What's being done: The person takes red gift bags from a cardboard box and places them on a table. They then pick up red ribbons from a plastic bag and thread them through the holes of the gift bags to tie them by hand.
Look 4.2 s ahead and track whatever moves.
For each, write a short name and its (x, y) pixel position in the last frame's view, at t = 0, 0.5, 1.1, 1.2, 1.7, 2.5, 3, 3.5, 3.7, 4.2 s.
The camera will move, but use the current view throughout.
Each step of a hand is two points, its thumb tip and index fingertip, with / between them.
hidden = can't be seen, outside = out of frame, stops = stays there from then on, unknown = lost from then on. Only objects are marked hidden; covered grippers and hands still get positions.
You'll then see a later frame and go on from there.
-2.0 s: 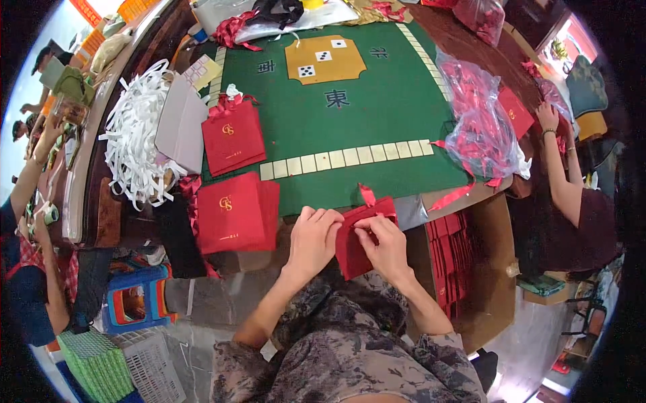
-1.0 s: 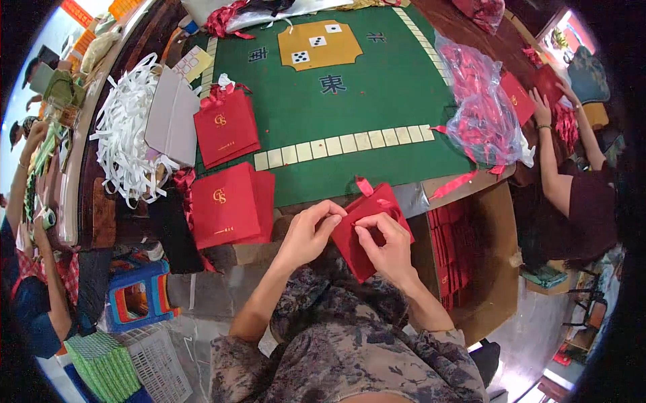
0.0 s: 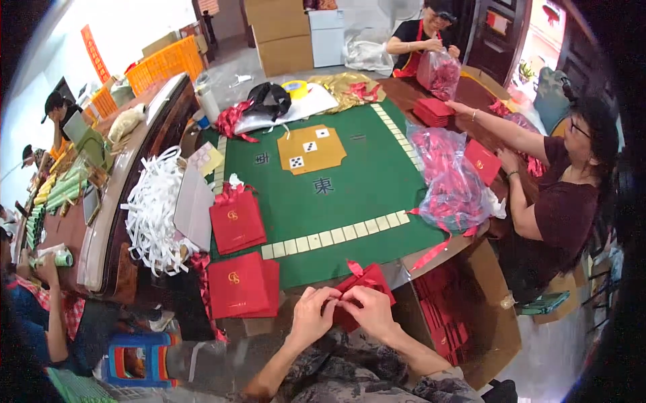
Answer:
red gift bag with gold logo: (361, 297) (347, 307) (336, 306) (339, 301) (336, 304) (338, 303) (333, 306) (337, 305) (338, 306) (353, 294)
red satin ribbon: (357, 276) (346, 297) (340, 299) (342, 298) (337, 292) (337, 296) (336, 299) (339, 301) (343, 302) (362, 278)
left hand: (335, 300)/(336, 295) (335, 298)/(337, 294) (327, 281)/(329, 277) (325, 279)/(325, 276) (324, 268)/(318, 265) (326, 263)/(329, 255) (333, 264)/(333, 260) (333, 262)/(335, 261) (338, 265)/(341, 264) (348, 298)/(345, 274)
right hand: (340, 302)/(346, 295) (342, 287)/(344, 284) (332, 266)/(332, 268) (334, 247)/(335, 252) (343, 264)/(363, 263) (346, 265)/(349, 261) (342, 270)/(346, 267) (347, 263)/(347, 257) (346, 260)/(346, 257) (367, 239)/(368, 242)

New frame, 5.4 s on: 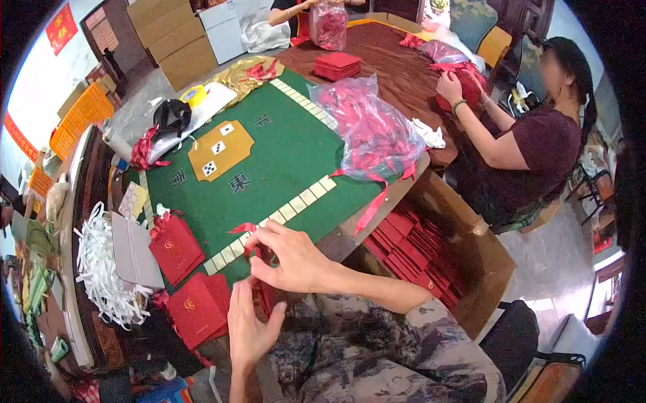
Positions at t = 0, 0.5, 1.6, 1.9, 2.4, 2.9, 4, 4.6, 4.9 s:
red gift bag with gold logo: (264, 287) (281, 279) (285, 280) (285, 280) (285, 280) (285, 280) (285, 280) (293, 279) (293, 280)
red satin ribbon: (245, 231) (258, 248) (281, 254) (281, 254) (281, 254) (281, 254) (255, 233) (249, 245) (249, 245)
red satin ribbon: (371, 210) (371, 210) (371, 210) (371, 210) (352, 241) (358, 237) (358, 232) (300, 255) (300, 258)
clear plastic bag of red ribbons: (370, 129) (370, 129) (365, 113) (361, 113) (359, 116) stops
bunch of red ribbons: hidden hidden (371, 157) (368, 160) (329, 198) (304, 195) (305, 188) stops
left hand: (283, 307)/(257, 278) (306, 311)/(284, 280) (348, 137)/(344, 129) (338, 123)/(334, 122) (324, 126)/(321, 122) (276, 222)/(265, 205) (261, 224)/(254, 222) (283, 261)/(276, 251) (286, 261)/(276, 251)
right hand: (256, 263)/(254, 249) (292, 249)/(284, 239) (385, 136)/(394, 116) (375, 152)/(389, 135) (334, 196)/(327, 180) (304, 188)/(298, 168) (314, 235)/(316, 232) (300, 257)/(302, 253) (299, 258)/(302, 254)

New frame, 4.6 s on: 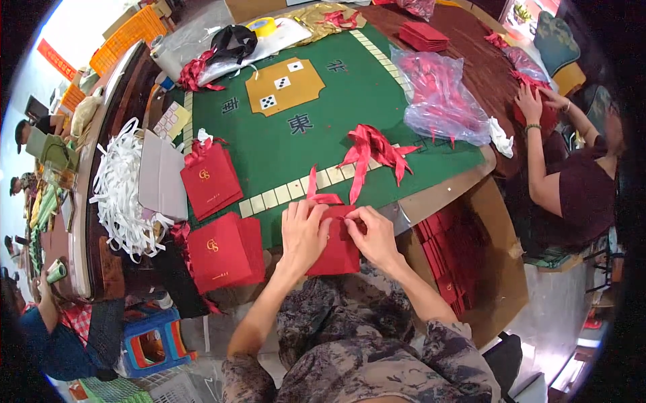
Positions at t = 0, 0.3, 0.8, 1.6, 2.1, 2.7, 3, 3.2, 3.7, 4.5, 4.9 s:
red gift bag with gold logo: (333, 242) (333, 244) (334, 250) (330, 252) (322, 257) (302, 238) (311, 234) (311, 236) (298, 235) (298, 235) (304, 239)
red satin ribbon: (350, 220) (349, 223) (340, 220) (337, 222) (341, 241) (329, 222) (334, 217) (328, 210) (319, 222) (313, 246) (288, 219)
left hand: (329, 221)/(325, 208) (332, 222)/(326, 208) (331, 227)/(328, 221) (329, 234)/(330, 227) (331, 241)/(327, 233) (295, 208)/(285, 203) (303, 204)/(293, 199) (301, 209)/(293, 201) (330, 240)/(321, 229) (318, 249)/(330, 250) (278, 224)/(273, 208)
right hand: (348, 221)/(352, 218) (347, 222)/(351, 219) (343, 226)/(349, 224) (342, 223)/(341, 217) (331, 207)/(332, 210) (354, 253)/(361, 245) (346, 240)/(358, 230) (346, 222)/(354, 225) (324, 220)/(329, 223) (324, 272)/(322, 265) (300, 224)/(299, 216)

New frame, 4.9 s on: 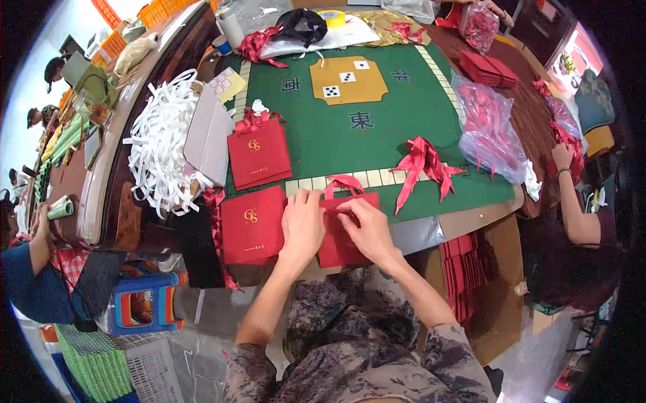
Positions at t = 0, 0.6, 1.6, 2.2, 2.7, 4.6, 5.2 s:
red gift bag with gold logo: (345, 232) (356, 236) (358, 243) (364, 250) (363, 248) (353, 211) (229, 127)
red satin ribbon: (344, 181) (344, 181) (344, 181) hidden hidden (362, 150) hidden
red satin ribbon: (335, 209) (340, 212) (353, 230) (369, 240) (364, 234) (353, 177) hidden
left hand: (321, 211)/(319, 195) (326, 214)/(326, 209) (334, 218)/(335, 214) (344, 223)/(347, 219) (347, 202)/(341, 190) (347, 214)/(337, 191) (231, 134)/(220, 120)
right hand: (344, 216)/(344, 208) (343, 222)/(347, 215) (356, 213)/(358, 208) (351, 200)/(353, 204) (357, 206)/(365, 201) (378, 144)/(376, 138) (365, 191)/(361, 187)

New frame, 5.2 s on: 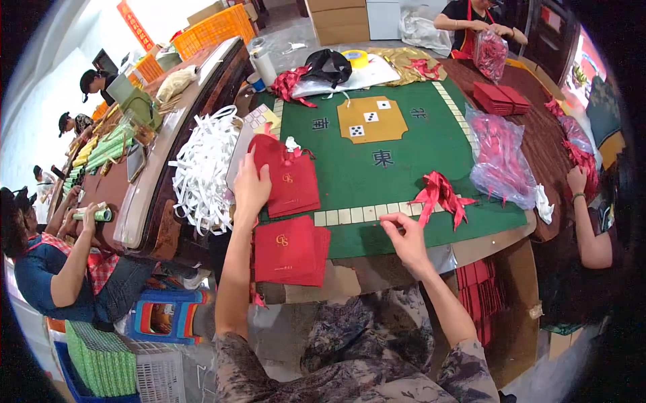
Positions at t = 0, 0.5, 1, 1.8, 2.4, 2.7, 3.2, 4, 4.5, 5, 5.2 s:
red gift bag with gold logo: (266, 161) (293, 180) (289, 180) (299, 177) (299, 179) (299, 179) (300, 179) hidden hidden hidden hidden
stack of red gift bags with ribbon handles: (293, 186) (294, 185) (289, 185) (300, 181) (299, 181) (299, 181) (300, 181) (277, 155) (292, 176) (295, 180) (288, 179)
red gift bag with gold logo: (285, 249) (285, 249) (285, 249) (285, 249) (283, 252) (297, 241) (380, 241) stops
left hand: (267, 167)/(258, 154) (293, 179)/(285, 161) (310, 181)/(290, 166) (289, 185)/(279, 186) (270, 236)/(256, 221) (293, 192)/(281, 180) (332, 204)/(305, 175) (257, 147)/(253, 141) (271, 183)/(268, 177) (333, 179)/(324, 149) (311, 169)/(306, 146)
right hand: (385, 222)/(382, 219) (315, 195)/(323, 186) (307, 188)/(313, 187) (324, 192)/(327, 184) (299, 268)/(317, 262) (324, 254)/(335, 257) (408, 256)/(419, 252) (405, 234)/(410, 231) stops

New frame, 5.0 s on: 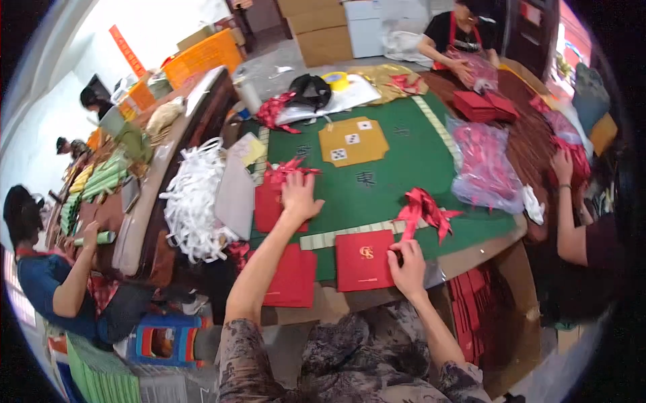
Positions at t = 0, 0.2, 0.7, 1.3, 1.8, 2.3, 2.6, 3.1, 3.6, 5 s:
red gift bag with gold logo: (365, 260) (365, 260) (365, 260) (366, 278) (370, 285) (371, 290) (373, 290) (370, 290) (366, 293) (355, 282)
red satin ribbon: hidden hidden (405, 236) (405, 236) (403, 246) (404, 243) (405, 243) (405, 244) (404, 244) (370, 257)
left hand: (318, 203)/(307, 174) (296, 194)/(291, 172) (346, 238)/(341, 216) (365, 275)/(353, 247) (369, 273)/(363, 253) (371, 275)/(369, 263) (372, 275)/(373, 266) (368, 274)/(370, 266) (365, 276)/(366, 266) (354, 265)/(352, 253)
right hand: (392, 253)/(396, 249) (387, 252)/(391, 249) (412, 245)/(411, 242) (417, 245)/(419, 241) (397, 276)/(397, 270) (385, 274)/(389, 268) (384, 274)/(388, 270) (381, 275)/(385, 270) (376, 273)/(381, 267) (401, 251)/(396, 266)

